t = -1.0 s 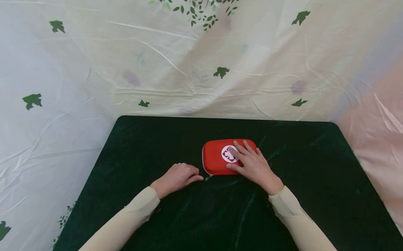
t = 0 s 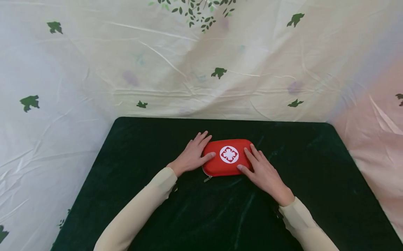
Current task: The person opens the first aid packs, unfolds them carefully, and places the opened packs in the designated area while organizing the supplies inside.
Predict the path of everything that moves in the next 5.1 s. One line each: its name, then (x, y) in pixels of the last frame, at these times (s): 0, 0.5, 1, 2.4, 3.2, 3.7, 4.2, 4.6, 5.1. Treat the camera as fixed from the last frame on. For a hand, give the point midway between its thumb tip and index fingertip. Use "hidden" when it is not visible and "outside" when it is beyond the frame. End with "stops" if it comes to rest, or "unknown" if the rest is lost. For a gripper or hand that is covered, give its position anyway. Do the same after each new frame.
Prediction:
red zippered first aid case: (229, 157) (229, 157) (226, 156) (210, 157) stops
left hand: (213, 145) (217, 149) (213, 148) (197, 159) (195, 163) (193, 161) (191, 161) stops
right hand: (242, 157) (245, 157) (242, 153) (219, 138) (212, 137) (211, 143) (205, 163) (202, 170) (203, 171)

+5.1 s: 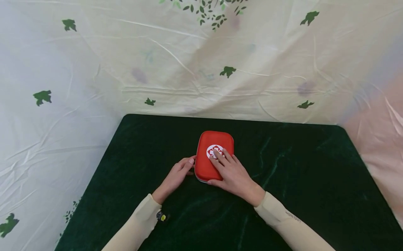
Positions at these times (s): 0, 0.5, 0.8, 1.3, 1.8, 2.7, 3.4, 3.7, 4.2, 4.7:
red zippered first aid case: (215, 156) (215, 156) (216, 155) (217, 154) (219, 155) (227, 156) (233, 157) stops
right hand: (209, 169) (212, 168) (213, 167) (210, 164) (219, 163) (245, 162) (262, 162) (267, 163) (271, 165) (270, 167)

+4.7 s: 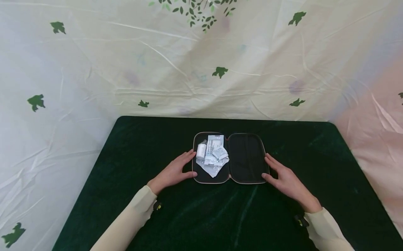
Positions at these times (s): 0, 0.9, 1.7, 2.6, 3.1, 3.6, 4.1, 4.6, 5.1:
small square white wipe packet: (220, 153) (220, 153) (219, 154) (220, 155) (220, 154) (228, 153) (242, 157) (257, 162) (262, 168)
right hand: (264, 165) (254, 153) (225, 148) (225, 150) (226, 150) (234, 149) (248, 152) (263, 157) (267, 163)

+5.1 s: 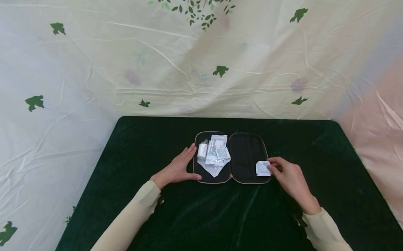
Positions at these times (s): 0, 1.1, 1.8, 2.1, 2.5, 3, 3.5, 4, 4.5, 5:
small square white wipe packet: (264, 168) (253, 174) (247, 174) stops
small square white wipe packet: (222, 153) (222, 153) (222, 153) (222, 153) (222, 153) (222, 153) (223, 153) (223, 153) (228, 154) (241, 153)
right hand: (269, 163) (257, 169) (254, 169) (253, 166) (252, 161) (230, 151) (225, 151) (227, 149) (233, 148) (247, 148)

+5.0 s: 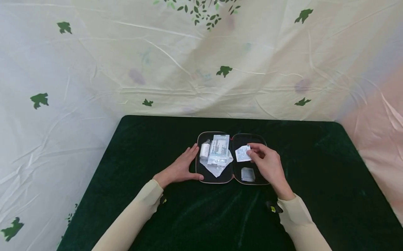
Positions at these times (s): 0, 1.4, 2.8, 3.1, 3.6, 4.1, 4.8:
small square white wipe packet: (243, 153) (264, 171) (260, 173) (256, 173) (250, 174) stops
right hand: (249, 148) (268, 165) (263, 167) (259, 168) (257, 170) (256, 167) (256, 163)

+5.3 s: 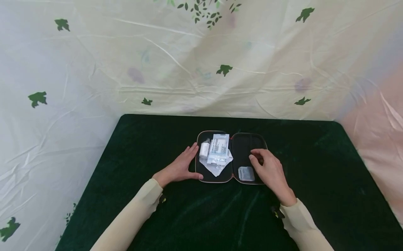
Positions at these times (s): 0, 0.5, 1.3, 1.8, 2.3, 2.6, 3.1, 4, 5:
rectangular white dressing packet: (220, 145) (220, 145) (221, 147) (223, 146) (235, 144) (245, 144) (260, 148) (265, 150) (250, 152)
left hand: (202, 161) (209, 158) (222, 168) (222, 170) (220, 168) (223, 172) (229, 172) (231, 169) unknown
right hand: (252, 155) (237, 145) (229, 143) (230, 141) (243, 138) (254, 139) (270, 142) (273, 144) (257, 146)

